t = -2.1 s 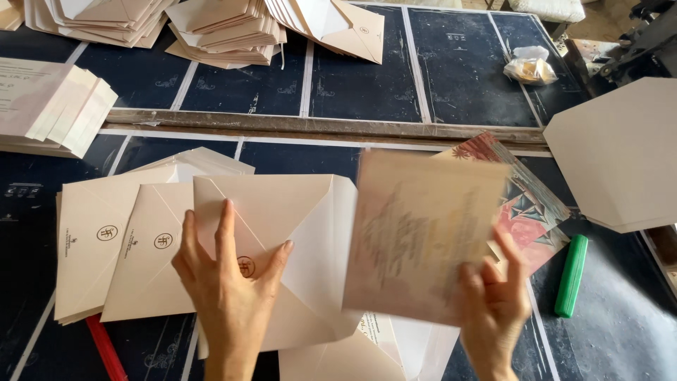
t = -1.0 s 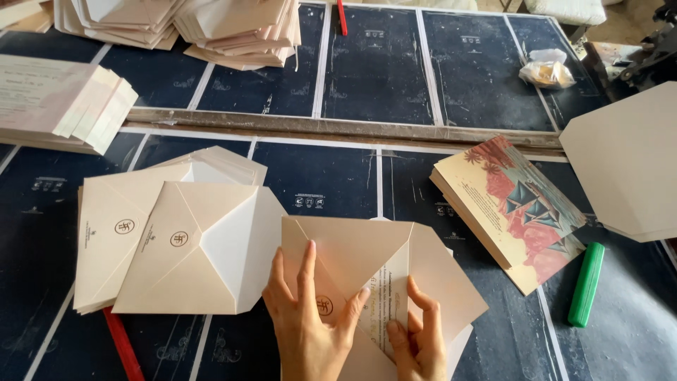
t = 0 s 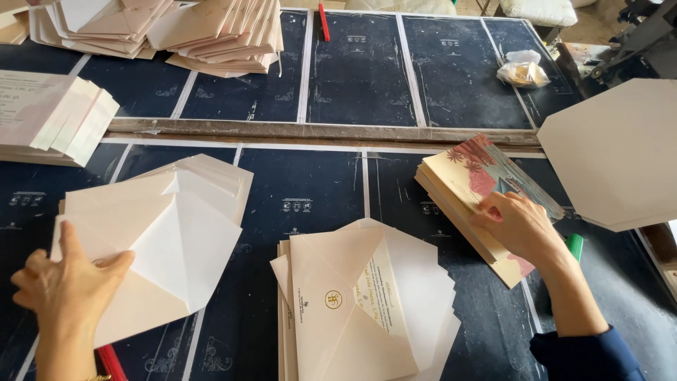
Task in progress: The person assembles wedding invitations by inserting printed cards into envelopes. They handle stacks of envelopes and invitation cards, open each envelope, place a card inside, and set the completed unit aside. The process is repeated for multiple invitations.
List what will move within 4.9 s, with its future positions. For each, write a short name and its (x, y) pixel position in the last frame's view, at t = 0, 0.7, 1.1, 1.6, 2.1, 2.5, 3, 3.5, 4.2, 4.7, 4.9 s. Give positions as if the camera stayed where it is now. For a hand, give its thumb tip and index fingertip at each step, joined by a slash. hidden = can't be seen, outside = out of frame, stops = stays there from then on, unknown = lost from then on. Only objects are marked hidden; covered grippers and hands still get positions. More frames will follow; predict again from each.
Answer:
cream envelope: (143, 265) (228, 267) (255, 278) (275, 282) (302, 297) (314, 277) (307, 290) (334, 303) (322, 327) stops
printed invitation card: (492, 196) (371, 259) (343, 275) (346, 278) (375, 285) (405, 279) (402, 284) (375, 307) (354, 305) stops
cream envelope: (116, 194) (116, 194) (116, 194) (116, 194) (116, 194) (116, 194) (116, 194) (116, 194) (137, 239) (116, 256) (104, 255)
printed invitation card: hidden (483, 199) (483, 199) (483, 199) (483, 199) (483, 199) (483, 199) (483, 199) (486, 193) (496, 193) (489, 196)
left hand: (125, 249)/(62, 225) (265, 257)/(210, 222) (285, 274)/(233, 235) (295, 280)/(233, 245) (259, 290)/(260, 271) (275, 286)/(269, 270) (285, 289)/(285, 276) (317, 308)/(291, 274) (131, 230)/(73, 217) (106, 245)/(17, 212) (74, 252)/(5, 235)
right hand: (475, 216)/(488, 215) (439, 280)/(461, 232) (417, 297)/(432, 243) (402, 317)/(421, 264) (427, 294)/(440, 269) (446, 294)/(468, 272) (458, 282)/(465, 266) (403, 305)/(408, 276) (468, 222)/(478, 221) (482, 223)/(477, 203) (476, 221)/(468, 200)

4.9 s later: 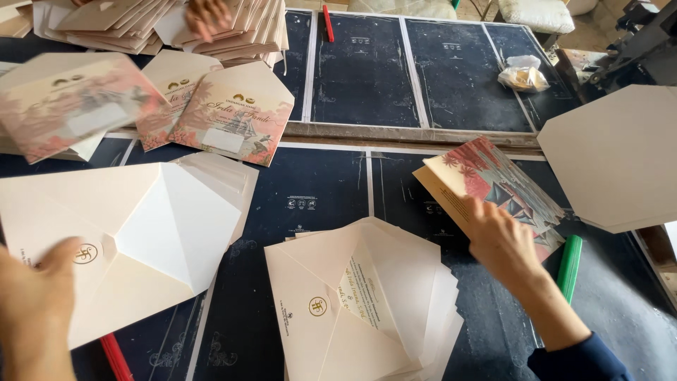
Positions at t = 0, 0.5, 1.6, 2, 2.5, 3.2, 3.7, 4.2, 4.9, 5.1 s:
cream envelope: (111, 249) (261, 256) (312, 286) (318, 290) (335, 292) (322, 326) (322, 326) (322, 326) hidden hidden
printed invitation card: (495, 196) (453, 196) (402, 262) (400, 273) (398, 282) (366, 301) (366, 301) (366, 301) hidden hidden
cream envelope: hidden (124, 231) (124, 231) (124, 231) (124, 231) (143, 232) (136, 232) (265, 254) (310, 270) (351, 279)
printed invitation card: hidden hidden (492, 199) (492, 199) (492, 199) (490, 194) (490, 196) (439, 206) (378, 270) (373, 286)
left hand: (82, 244)/(15, 226) (198, 272)/(186, 256) (297, 292)/(278, 255) (308, 294)/(288, 254) (336, 300)/(314, 257) (177, 233)/(119, 201) (127, 216)/(67, 198) (262, 244)/(207, 210) (309, 270)/(257, 235) (340, 284)/(287, 246)
right hand: (481, 222)/(474, 200) (490, 255)/(525, 209) (451, 278)/(458, 249) (452, 281)/(451, 256) (430, 300)/(433, 273) (446, 234)/(481, 218) (482, 223)/(475, 213) (475, 252)/(509, 214) (406, 297)/(423, 255) (378, 315)/(393, 276)

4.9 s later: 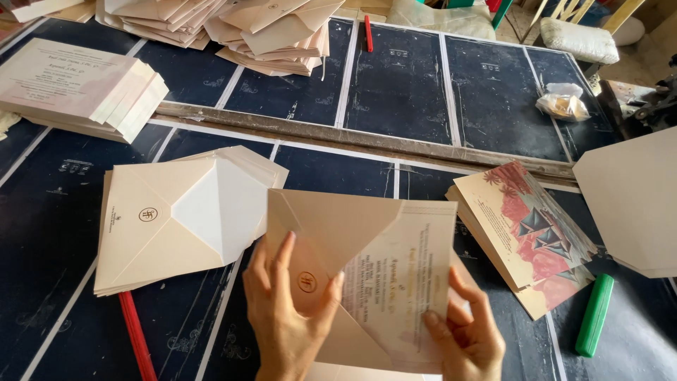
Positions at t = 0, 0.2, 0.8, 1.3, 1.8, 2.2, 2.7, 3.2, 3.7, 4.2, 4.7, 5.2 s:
cream envelope: (333, 277) (371, 291) (356, 310) (356, 310) (356, 310) (356, 310) hidden hidden hidden hidden hidden hidden
printed invitation card: (402, 286) (394, 302) (385, 310) (385, 310) (385, 310) hidden hidden hidden hidden hidden hidden hidden
cream envelope: (169, 222) (169, 222) (175, 220) (166, 224) (287, 240) (320, 256) (375, 289) (371, 312) (371, 312) (371, 312) hidden hidden
printed invitation card: (526, 228) (526, 228) (524, 223) (522, 221) (502, 223) (406, 272) (399, 300) (396, 305) (396, 305) hidden hidden hidden
cream envelope: hidden hidden hidden hidden (162, 231) (162, 231) (162, 231) (173, 217) (164, 215) (284, 240) (381, 281) (379, 300)
printed invitation card: hidden hidden hidden hidden hidden (528, 229) (528, 229) (528, 229) (546, 221) (425, 256) (403, 298) (406, 298)
left hand: (336, 278)/(289, 237) (364, 296)/(316, 251) (202, 217)/(151, 189) (153, 210)/(104, 189) (268, 229)/(224, 200) (321, 255)/(278, 217) (371, 302)/(322, 248) (199, 210)/(141, 181) (142, 208)/(87, 187) (279, 239)/(234, 204) (355, 287)/(315, 242) (215, 220)/(171, 188)
right hand: (428, 318)/(449, 276) (397, 332)/(414, 294) (493, 248)/(523, 226) (495, 247)/(512, 245) (547, 289)/(586, 244) (459, 300)/(472, 260) (413, 335)/(423, 290) (493, 239)/(522, 218) (520, 236)/(511, 222) (477, 284)/(498, 248) (422, 319)/(434, 284) (473, 268)/(486, 237)

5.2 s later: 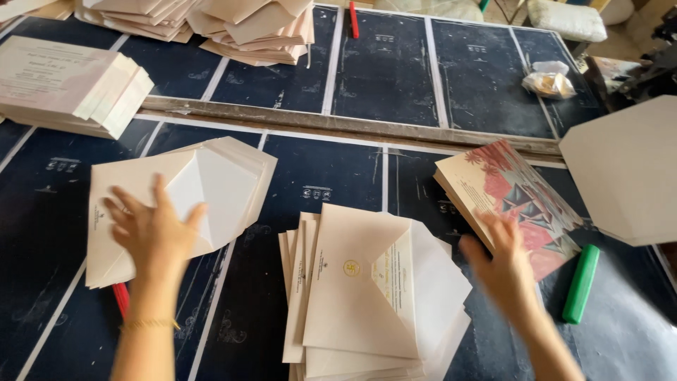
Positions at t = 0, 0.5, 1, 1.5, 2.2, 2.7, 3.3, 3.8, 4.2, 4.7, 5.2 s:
cream envelope: (159, 212) (165, 207) (231, 218) (299, 246) (354, 289) (369, 280) (369, 280) (369, 280) (369, 280) hidden hidden
printed invitation card: (510, 201) (519, 196) (507, 171) (406, 253) (385, 274) (385, 274) (385, 274) hidden hidden hidden hidden
cream envelope: hidden hidden (154, 213) (154, 213) (154, 213) (158, 212) (149, 219) (277, 230) (275, 235) (356, 275) (342, 298)
printed invitation card: hidden hidden hidden (508, 201) (508, 201) (505, 195) (506, 191) (422, 204) (403, 234) (382, 274) (362, 294)
left hand: (206, 210)/(161, 180) (147, 198)/(89, 180) (222, 206)/(173, 178) (307, 239)/(266, 201) (324, 282)/(297, 240) (162, 205)/(112, 183) (138, 200)/(73, 188) (281, 225)/(217, 187) (287, 227)/(229, 194) (357, 276)/(308, 229) (190, 211)/(140, 183)
right hand: (463, 245)/(474, 215) (483, 219)/(497, 219) (537, 216)/(530, 180) (459, 271)/(465, 234) (413, 298)/(424, 255) (471, 231)/(500, 222) (510, 243)/(494, 205) (470, 256)/(494, 226) (456, 270)/(465, 238) (396, 310)/(399, 276) (479, 218)/(500, 195)

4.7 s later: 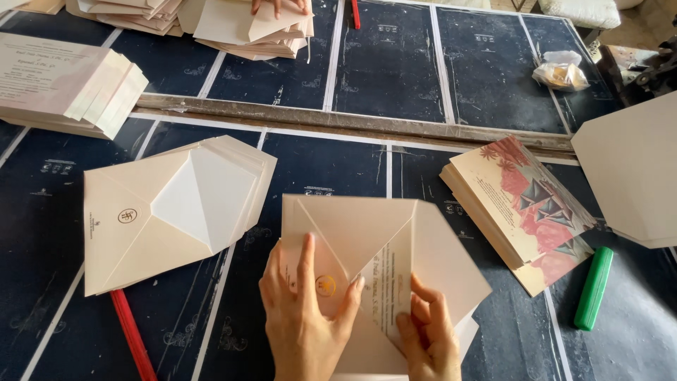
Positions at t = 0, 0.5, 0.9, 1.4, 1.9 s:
cream envelope: (360, 280) (345, 302) stops
printed invitation card: (387, 291) (365, 314) stops
cream envelope: (150, 222) (150, 222) (150, 225) (133, 230) (181, 281)
printed invitation card: (520, 201) (520, 201) (520, 198) (515, 201) (415, 231)
left hand: (360, 284)/(309, 236) (186, 215)/(135, 186) (138, 213)/(86, 196) (135, 204)/(58, 190) (258, 237)/(181, 199)
right hand: (401, 318)/(404, 283) (488, 219)/(510, 195) (489, 216)/(508, 212) (517, 233)/(509, 216) (479, 264)/(505, 227)

